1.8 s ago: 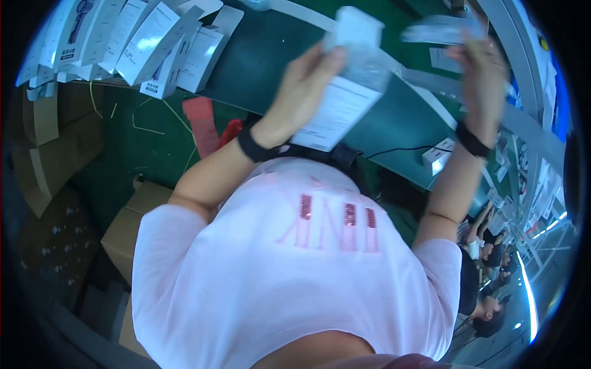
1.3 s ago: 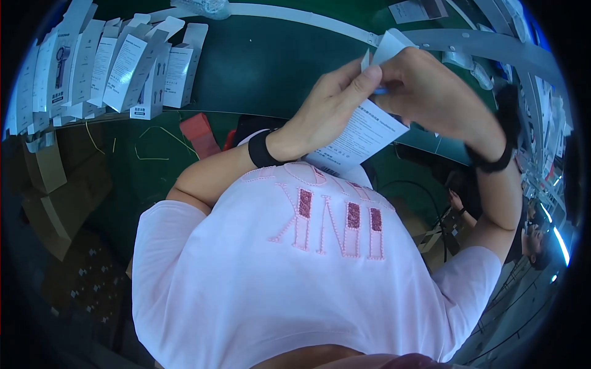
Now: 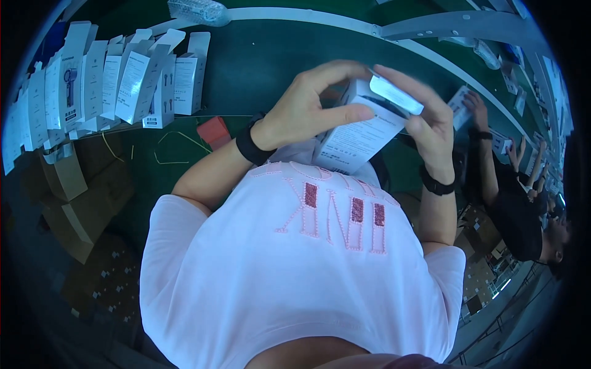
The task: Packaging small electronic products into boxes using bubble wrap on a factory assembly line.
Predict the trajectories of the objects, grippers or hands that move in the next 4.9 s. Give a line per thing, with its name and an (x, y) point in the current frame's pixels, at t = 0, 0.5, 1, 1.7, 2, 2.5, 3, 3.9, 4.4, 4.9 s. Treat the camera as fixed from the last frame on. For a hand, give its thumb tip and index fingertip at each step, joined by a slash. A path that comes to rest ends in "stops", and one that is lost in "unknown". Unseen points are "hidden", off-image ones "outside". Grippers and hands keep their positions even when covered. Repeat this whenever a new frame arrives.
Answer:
white product box: (362, 129) (391, 118) (418, 126) (482, 101) (501, 114) (501, 114) hidden hidden hidden hidden
white product box: hidden hidden outside (367, 33) (330, 77) (326, 77) (334, 80) (369, 80) stops
bubble-wrapped handheld fan: hidden hidden (469, 36) (469, 36) (469, 36) (432, 26) (454, 76) (533, 163) (519, 146) (516, 160)
left hand: (367, 120)/(368, 81) (379, 114)/(379, 67) outside (362, 59)/(330, 22) (351, 51)/(312, 51) (330, 45)/(292, 52) (341, 62)/(299, 46) (448, 132)/(458, 91) (453, 159)/(455, 109) (440, 154)/(432, 110)
right hand: (403, 115)/(397, 66) (401, 102)/(394, 83) (408, 114)/(408, 102) (476, 104)/(489, 103) (446, 50)/(463, 41) (410, 29)/(414, 15) (435, 83)/(439, 67) (504, 136)/(509, 127) (492, 146)/(500, 138) (476, 124)/(476, 72)

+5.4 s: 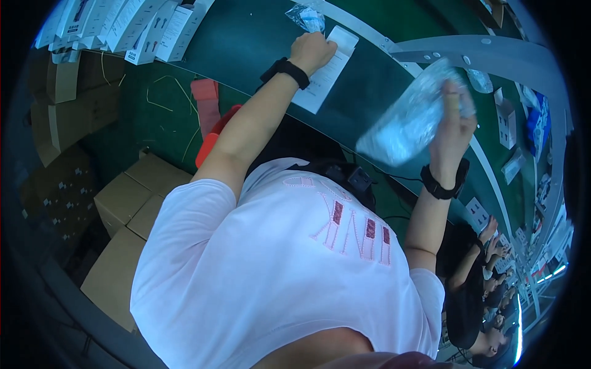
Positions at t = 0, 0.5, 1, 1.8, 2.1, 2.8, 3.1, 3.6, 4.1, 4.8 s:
white product box: (325, 72) (327, 133) (265, 97) (199, 19) (222, 21) (257, 88) (290, 103) (300, 118) (328, 136) (441, 173)
bubble-wrapped handheld fan: (414, 115) (328, 12) (105, 11) outside outside hidden hidden hidden hidden hidden
small clear accessory bag: (307, 18) (307, 18) (307, 18) (333, 23) outside hidden hidden hidden hidden hidden
left hand: (330, 42)/(316, 51) (311, 73)/(303, 91) (261, 41)/(291, 46) (177, 20)/(195, 3) (205, 1)/outside (232, 45)/(255, 6) (243, 64)/(271, 23) (283, 76)/(313, 46) (323, 114)/(356, 82) outside
right hand: (448, 89)/(445, 78) (427, 3)/(421, 1) (336, 8)/(333, 3) (344, 18)/(348, 16) outside (280, 35)/(256, 50) (299, 50)/(321, 37) (325, 94)/(314, 63) (336, 140)/(379, 98) (479, 125)/(506, 141)

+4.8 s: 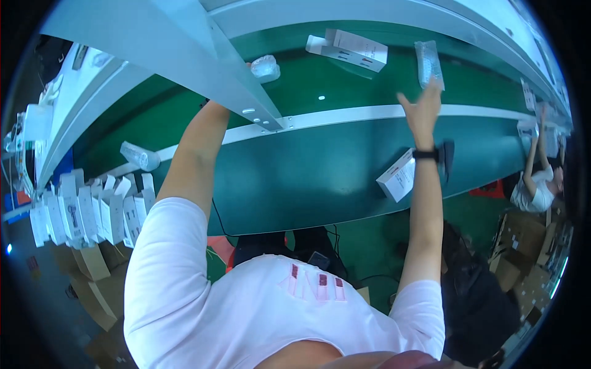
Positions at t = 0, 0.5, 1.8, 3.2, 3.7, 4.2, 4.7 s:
white product box: (354, 50) (345, 104) (142, 239) (142, 239) (291, 192) (266, 289) (225, 274)
bubble-wrapped handheld fan: (261, 69) (174, 165) (152, 177) (201, 204) (418, 180) (302, 205) (284, 176)
left hand: (243, 85)/(245, 65) (201, 181)/(182, 159) (126, 163)/(142, 147) (172, 186)/(200, 180) (275, 167)/(279, 182) (276, 215)/(281, 230) (260, 221)/(267, 218)
right hand: (401, 94)/(432, 75) (354, 120)/(371, 101) (138, 227)/(123, 215) (198, 229)/(193, 190) (480, 149)/(462, 121) (335, 179)/(322, 138) (289, 161)/(286, 131)

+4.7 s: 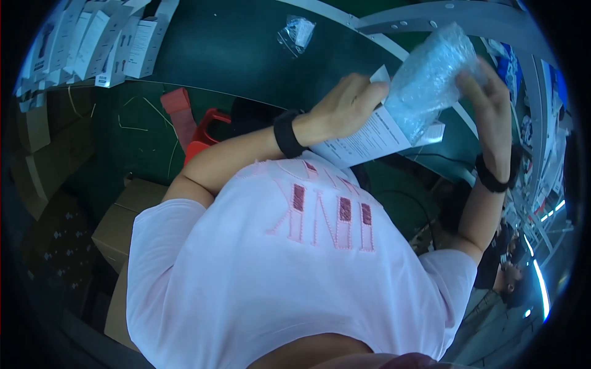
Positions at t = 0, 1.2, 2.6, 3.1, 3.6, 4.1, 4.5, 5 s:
white product box: (369, 137) (161, 20) hidden outside (465, 145) (501, 139) (501, 139) hidden
bubble-wrapped handheld fan: (427, 81) (229, 22) hidden hidden hidden hidden hidden hidden
bubble-wrapped handheld fan: hidden hidden hidden hidden hidden outside (443, 43) (467, 147)
left hand: (380, 98)/(377, 99) (191, 40)/(196, 23) (259, 109)/(281, 58) (328, 103)/(346, 69) (411, 113)/(410, 92) (318, 82)/(311, 70) (390, 124)/(388, 64) (428, 153)/(449, 128)
right hand: (457, 83)/(450, 60) (359, 6)/outside (305, 67)/(317, 39) (353, 128)/(355, 94) (434, 132)/(439, 127) (391, 24)/(414, 3) (464, 46)/(455, 39) (510, 205)/(517, 185)

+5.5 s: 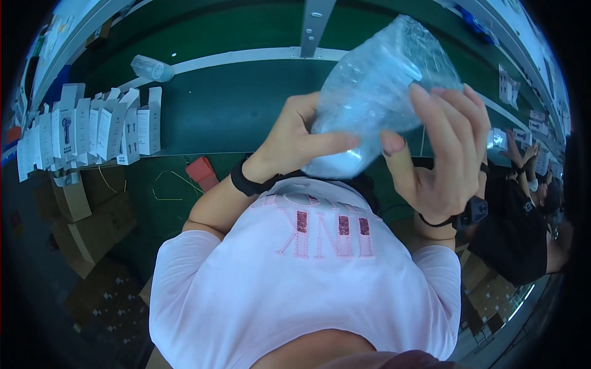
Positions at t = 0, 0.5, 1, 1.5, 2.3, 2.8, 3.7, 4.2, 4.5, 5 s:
white product box: (111, 131) (111, 131) (111, 131) (111, 131) (111, 131) (111, 131) (232, 124) (264, 117) (258, 134) (258, 134)
bubble-wrapped handheld fan: (379, 97) (337, 100) (338, 87) (243, 115) (194, 94) (202, 104) stops
bubble-wrapped handheld fan: (152, 68) (152, 68) (152, 68) (152, 68) (152, 68) (162, 62) (313, 113) (374, 127) (342, 109) (313, 129)
bubble-wrapped handheld fan: hidden hidden (144, 42) (144, 42) outside (123, 31) hidden hidden hidden hidden
left hand: (351, 143)/(362, 111) (309, 138)/(353, 122) (318, 127)/(326, 72) (246, 127)/(249, 97) (211, 120)/(196, 99) (171, 128)/(149, 110) (242, 99)/(233, 106) (274, 120)/(252, 91) (301, 151)/(318, 111) (300, 165)/(287, 122)
right hand: (395, 128)/(420, 97) (349, 119)/(337, 91) (332, 108)/(345, 106) (261, 95)/(265, 82) outside (163, 66)/(161, 40) (306, 101)/(309, 87) (375, 121)/(375, 105) (332, 123)/(349, 76) (332, 164)/(324, 147)

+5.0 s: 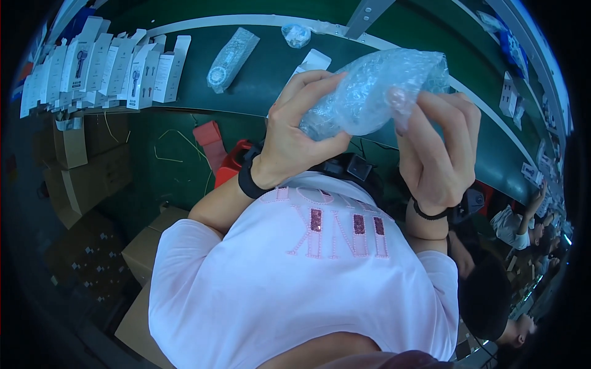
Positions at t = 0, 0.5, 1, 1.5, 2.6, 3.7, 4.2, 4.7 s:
white product box: (310, 68) (310, 68) (315, 102) (262, 102) (144, 63) (203, 74) (192, 66) (298, 65)
bubble-wrapped handheld fan: (374, 92) (393, 95) (349, 31) (304, 74) hidden hidden hidden hidden
small clear accessory bag: (296, 35) (296, 35) (296, 35) (296, 35) (228, 36) hidden hidden hidden
left hand: (343, 131)/(343, 81) (303, 52)/(288, 64) (309, 69)/(304, 83) (286, 75)/(306, 83) (208, 21)/(249, 42) (254, 86)/(275, 57) (248, 78)/(270, 47) (326, 93)/(349, 70)
right hand: (391, 130)/(398, 105) (418, 64)/(407, 59) (393, 2)/outside (309, 71)/(306, 65) (257, 31)/(241, 25) (316, 53)/(328, 49) (293, 64)/(298, 51) (335, 115)/(345, 80)

